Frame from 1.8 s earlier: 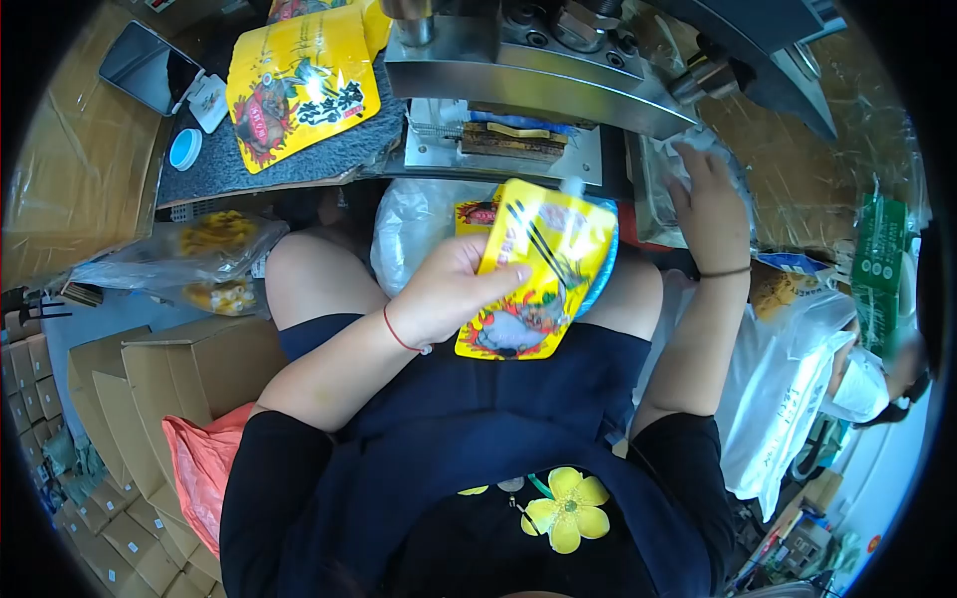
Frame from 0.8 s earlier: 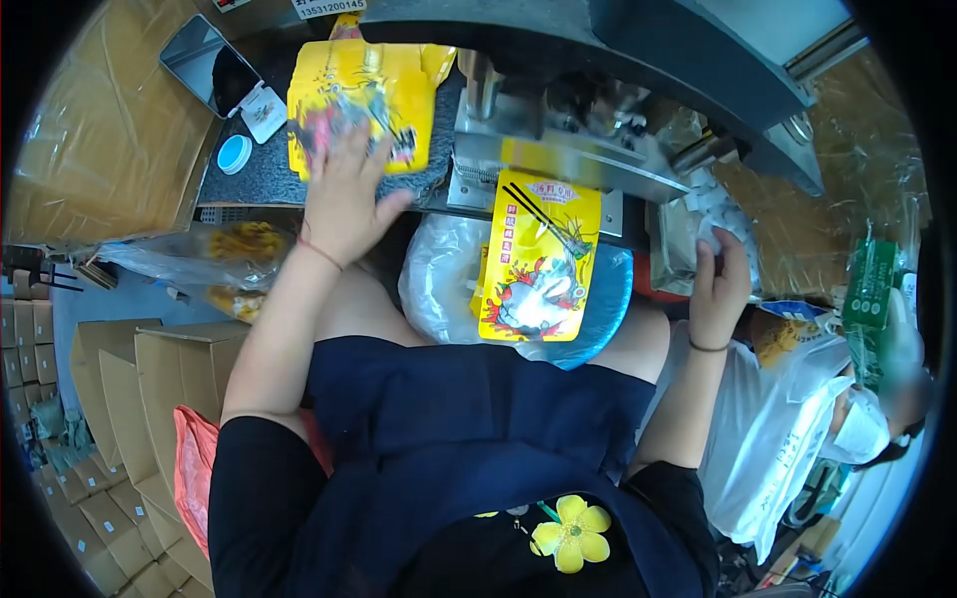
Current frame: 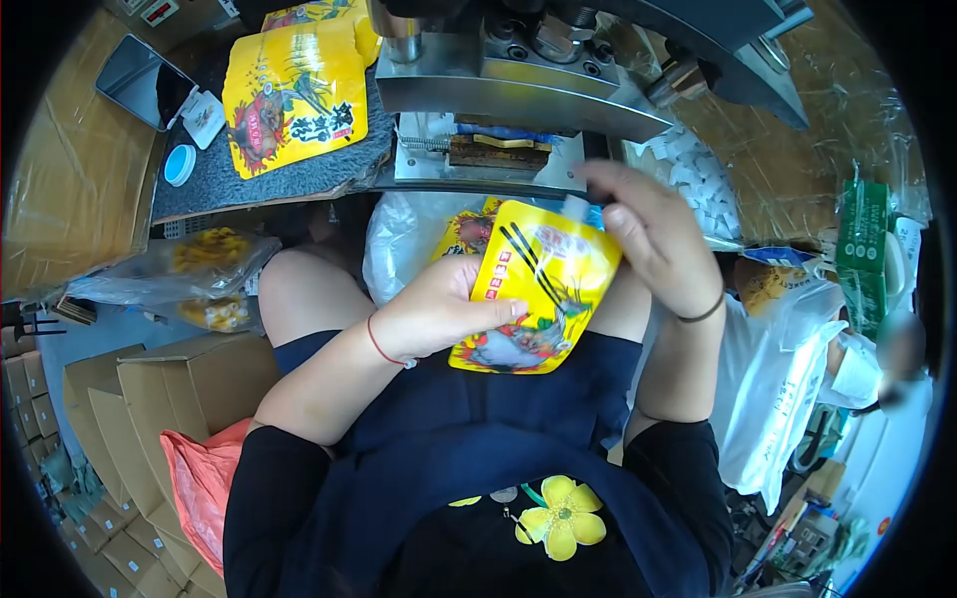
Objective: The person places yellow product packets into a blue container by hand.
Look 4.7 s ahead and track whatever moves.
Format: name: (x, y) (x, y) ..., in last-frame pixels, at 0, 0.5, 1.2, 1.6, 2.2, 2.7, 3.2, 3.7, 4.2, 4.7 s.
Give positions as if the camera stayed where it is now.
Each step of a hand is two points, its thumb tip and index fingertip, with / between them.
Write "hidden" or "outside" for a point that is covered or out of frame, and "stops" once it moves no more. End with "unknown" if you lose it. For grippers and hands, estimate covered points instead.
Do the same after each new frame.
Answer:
yellow printed pouch: (534, 287) (498, 225) (512, 217) hidden hidden hidden hidden hidden hidden hidden
yellow printed pouch: (296, 102) (296, 102) (433, 249) (500, 260) (548, 293) (507, 258) (493, 224) hidden hidden hidden
yellow printed pouch: hidden hidden (298, 111) (298, 111) (298, 111) (298, 111) (297, 111) (496, 253) (559, 298) (499, 221)
white plastic spout: (574, 208) (547, 178) (511, 141) hidden hidden hidden hidden hidden hidden hidden
white plastic spout: hidden hidden (677, 216) (691, 210) (571, 230) (525, 162) hidden hidden hidden hidden
white plastic spout: hidden hidden hidden hidden hidden hidden hidden (544, 195) (603, 245) hidden
left hand: (520, 303)/(532, 292) (474, 201)/(476, 173) (427, 259)/(431, 245) (485, 280)/(482, 273) (536, 298)/(539, 298) (498, 276)/(516, 254) (340, 152)/(310, 104) (472, 269)/(467, 266) (538, 302)/(549, 299) (496, 227)/(508, 206)
right hand: (611, 198)/(608, 175) (651, 176)/(665, 164) (680, 216)/(681, 204) (689, 223)/(699, 201) (587, 233)/(583, 222) (648, 174)/(645, 153) (670, 173)/(671, 153) (541, 229)/(558, 196) (596, 255)/(598, 234) (628, 219)/(622, 195)

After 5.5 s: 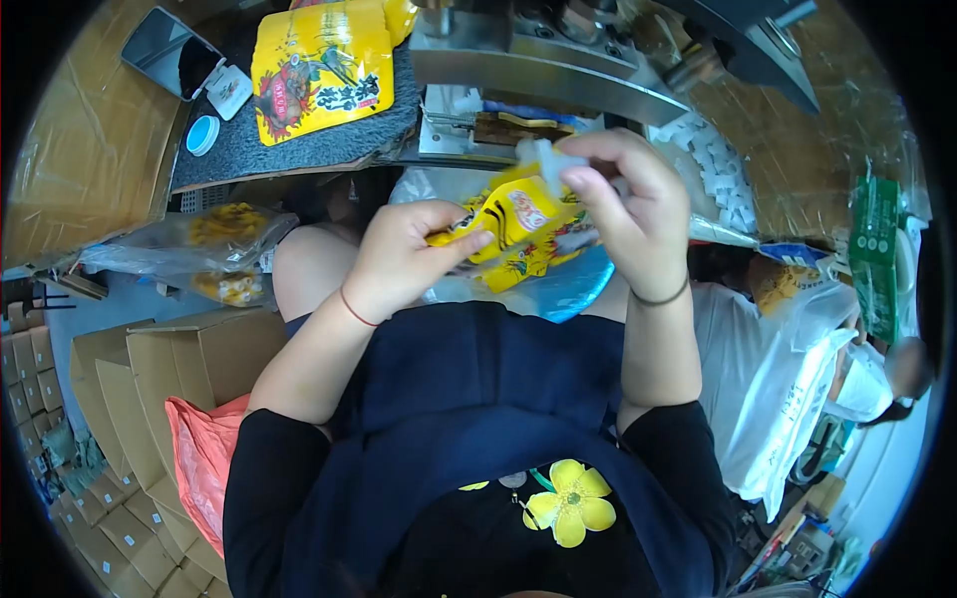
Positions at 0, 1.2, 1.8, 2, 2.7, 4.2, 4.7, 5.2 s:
yellow printed pouch: (505, 218) (499, 306) (488, 309) (500, 322) (539, 290) (488, 223) stops
yellow printed pouch: (323, 78) (323, 78) (323, 78) (323, 78) (323, 78) (360, 151) (361, 161) (360, 160)
white plastic spout: hidden hidden hidden hidden hidden (455, 251) (455, 251) (498, 240)
left hand: (478, 236)/(474, 236) (462, 314)/(479, 298) (457, 326)/(476, 313) (472, 325)/(485, 317) (530, 291)/(544, 285) (346, 184)/(370, 135) (350, 190)/(370, 151) (342, 191)/(371, 151)
right hand: (569, 172)/(570, 159) (522, 210)/(519, 207) (498, 244)/(500, 241) (512, 247)/(516, 245) (585, 223)/(585, 213) (625, 211)/(621, 212) (454, 264)/(442, 236) (411, 298)/(400, 293)

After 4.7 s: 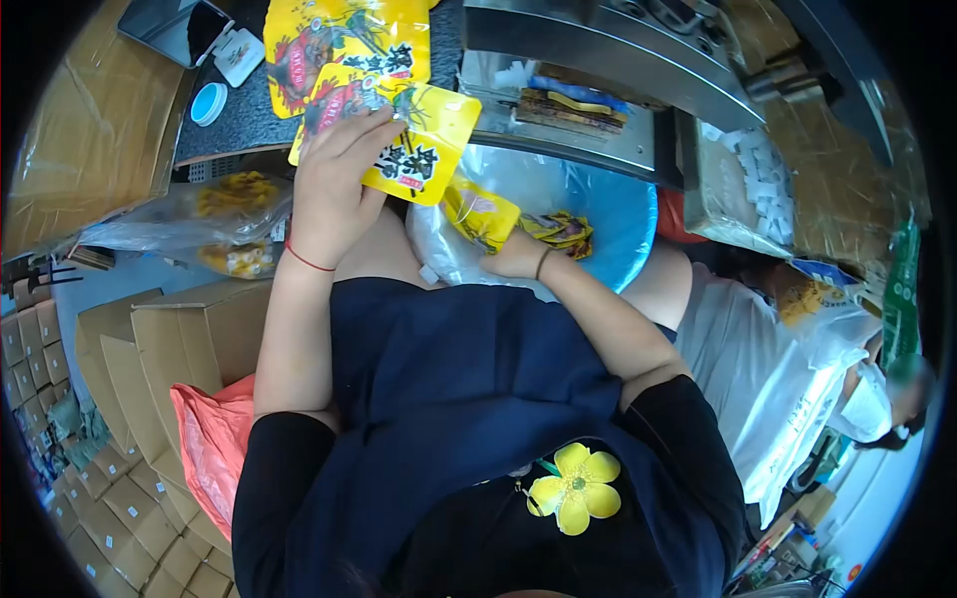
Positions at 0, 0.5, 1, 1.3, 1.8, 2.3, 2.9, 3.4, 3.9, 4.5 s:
yellow printed pouch: (389, 135) (388, 134) (510, 206) (594, 269) (601, 280) (573, 182) (586, 200) hidden hidden hidden
yellow printed pouch: (347, 37) (347, 37) (347, 37) (347, 37) (347, 37) (347, 37) (496, 183) (590, 256) (564, 190) hidden
yellow printed pouch: hidden hidden hidden hidden hidden hidden (347, 37) (347, 37) (346, 37) (581, 228)
white plastic spout: (429, 275) (491, 256) (598, 226) (617, 196) (642, 209) hidden hidden hidden hidden hidden
white plastic spout: hidden hidden hidden hidden hidden hidden (621, 194) (638, 177) hidden hidden
white plastic spout: hidden hidden hidden hidden hidden hidden hidden hidden (728, 169) (614, 160)
left hand: (375, 167)/(399, 124) (366, 167)/(401, 124) (493, 229)/(486, 220) (571, 268)/(570, 266) (587, 295)/(597, 285) (564, 168)/(564, 133) (485, 197)/(483, 188) (580, 265)/(593, 252) (405, 65)/(353, 16) (559, 247)/(551, 245)
right hand: (479, 246)/(468, 215) (435, 283)/(423, 277) (596, 233)/(593, 215) (635, 202)/(638, 197) (666, 196)/(662, 183) (722, 150)/(726, 125) (636, 200)/(633, 181) (702, 171)/(698, 147) (724, 174)/(729, 158) (637, 184)/(642, 172)

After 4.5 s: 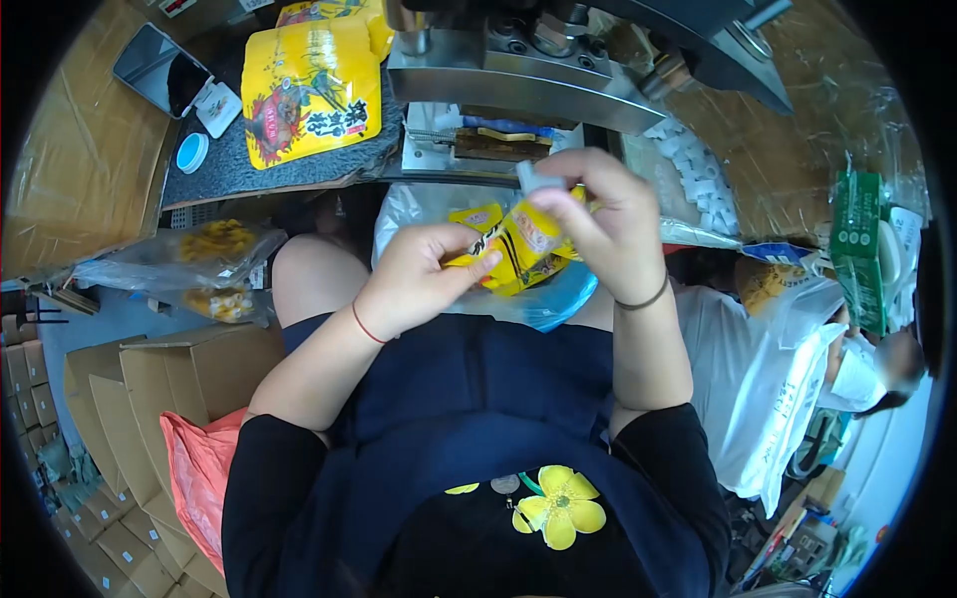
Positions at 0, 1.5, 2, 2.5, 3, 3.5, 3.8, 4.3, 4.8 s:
yellow printed pouch: (511, 242) (555, 201) hidden hidden hidden hidden hidden hidden hidden
yellow printed pouch: (311, 97) (489, 229) (495, 314) (485, 398) (440, 284) (524, 288) (531, 296) (495, 210) (496, 211)
yellow printed pouch: hidden (313, 98) (313, 98) (313, 98) (313, 98) (313, 98) (313, 98) (313, 98) (364, 171)
white plastic spout: (537, 179) (516, 183) hidden hidden hidden hidden hidden hidden hidden
white plastic spout: hidden (620, 193) (372, 275) (409, 261) (456, 244) (565, 240) (571, 238) hidden hidden
white plastic spout: hidden hidden hidden hidden hidden hidden hidden (668, 188) (628, 203)
left hand: (494, 261)/(490, 263) (471, 252)/(466, 247) (478, 322)/(481, 326) (447, 388)/(465, 375) (414, 298)/(416, 299) (494, 307)/(488, 305) (516, 307)/(530, 307) (493, 206)/(505, 190) (355, 195)/(359, 177)
right hand: (542, 192)/(548, 182) (633, 194)/(630, 174) (580, 252)/(568, 247) (382, 270)/(380, 270) (441, 269)/(448, 243) (581, 238)/(573, 230) (583, 241)/(575, 231) (663, 191)/(663, 171) (618, 196)/(629, 182)

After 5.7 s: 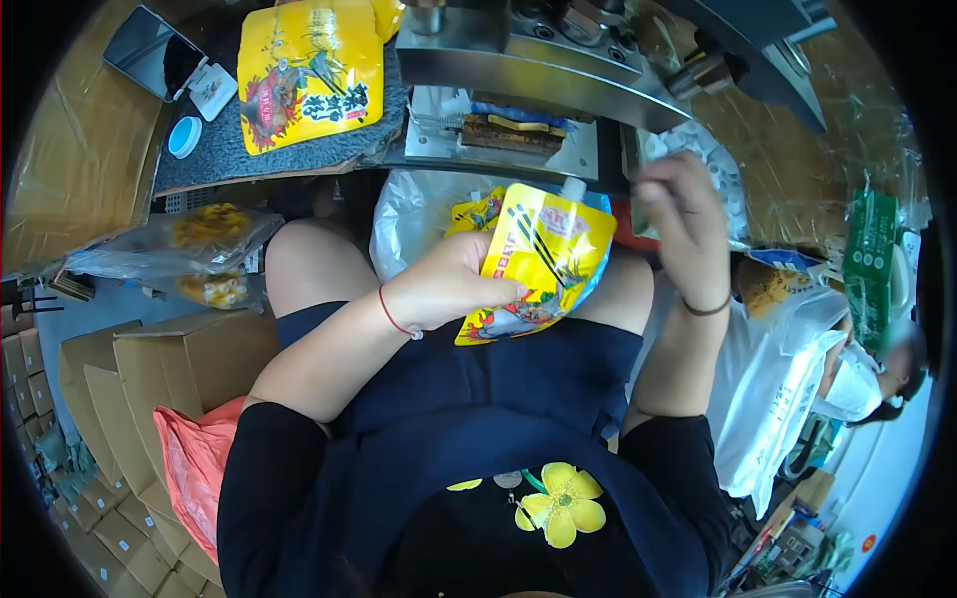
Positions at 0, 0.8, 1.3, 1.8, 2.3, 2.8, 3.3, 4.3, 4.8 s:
yellow printed pouch: (535, 266) (505, 205) hidden hidden hidden hidden hidden hidden hidden
yellow printed pouch: (311, 81) (376, 156) (522, 275) (503, 202) (505, 205) hidden hidden hidden hidden
yellow printed pouch: hidden (309, 78) (309, 78) (309, 78) (399, 153) (539, 278) (508, 203) hidden hidden
yellow printed pouch: hidden hidden hidden hidden (307, 78) (307, 78) (307, 78) (551, 277) (535, 258)
white plastic spout: hidden (584, 222) (564, 203) hidden hidden hidden hidden hidden hidden
white plastic spout: hidden hidden hidden hidden (607, 195) (595, 212) hidden hidden hidden
white plastic spout: hidden hidden hidden hidden hidden hidden hidden (610, 215) (566, 168)
left hand: (526, 289)/(541, 270) (355, 176)/(361, 165) (526, 259)/(541, 272) (503, 192)/(518, 173) (357, 191)/(363, 175) (525, 285)/(541, 280) (443, 162)/(424, 140) (541, 281)/(545, 282) (527, 272)/(546, 256)
right hand: (644, 187)/(643, 178) (584, 218)/(585, 215) (568, 199)/(565, 187) (662, 187)/(659, 164) (618, 200)/(619, 184) (598, 213)/(589, 196) (663, 185)/(666, 160) (611, 199)/(612, 198) (667, 179)/(658, 155)

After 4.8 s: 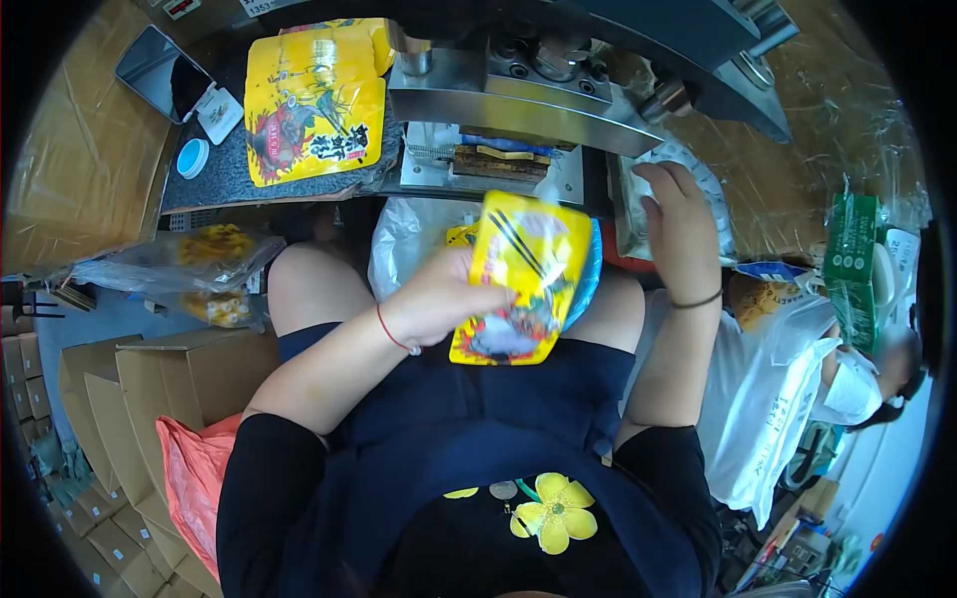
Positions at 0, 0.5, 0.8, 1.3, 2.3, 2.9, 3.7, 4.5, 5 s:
yellow printed pouch: (520, 280) (497, 232) (497, 232) hidden hidden hidden hidden hidden hidden
yellow printed pouch: (314, 114) (314, 112) (378, 181) (528, 292) (495, 223) hidden hidden hidden hidden
yellow printed pouch: hidden hidden (312, 108) (312, 108) (312, 108) (483, 252) (522, 278) (493, 231) hidden
yellow printed pouch: hidden hidden hidden hidden hidden (313, 113) (313, 113) (382, 183) (530, 295)
white plastic spout: hidden (666, 203) (661, 213) (578, 238) hidden hidden hidden hidden hidden
white plastic spout: hidden hidden hidden hidden (648, 197) (527, 205) (561, 201) hidden hidden
white plastic spout: hidden hidden hidden hidden hidden hidden hidden (609, 209) (570, 238)
left hand: (513, 293)/(532, 277) (354, 146)/(321, 98) (351, 206)/(365, 203) (518, 294)/(526, 294) (400, 159)/(355, 120) (476, 264)/(476, 263) (512, 300)/(525, 289) (358, 207)/(370, 194) (517, 302)/(529, 293)
right hand: (646, 200)/(637, 178) (664, 210)/(669, 191) (659, 204)/(652, 194) (584, 223)/(579, 217) (645, 196)/(644, 179) (538, 215)/(539, 198) (639, 181)/(636, 161) (617, 207)/(614, 192) (578, 234)/(567, 219)

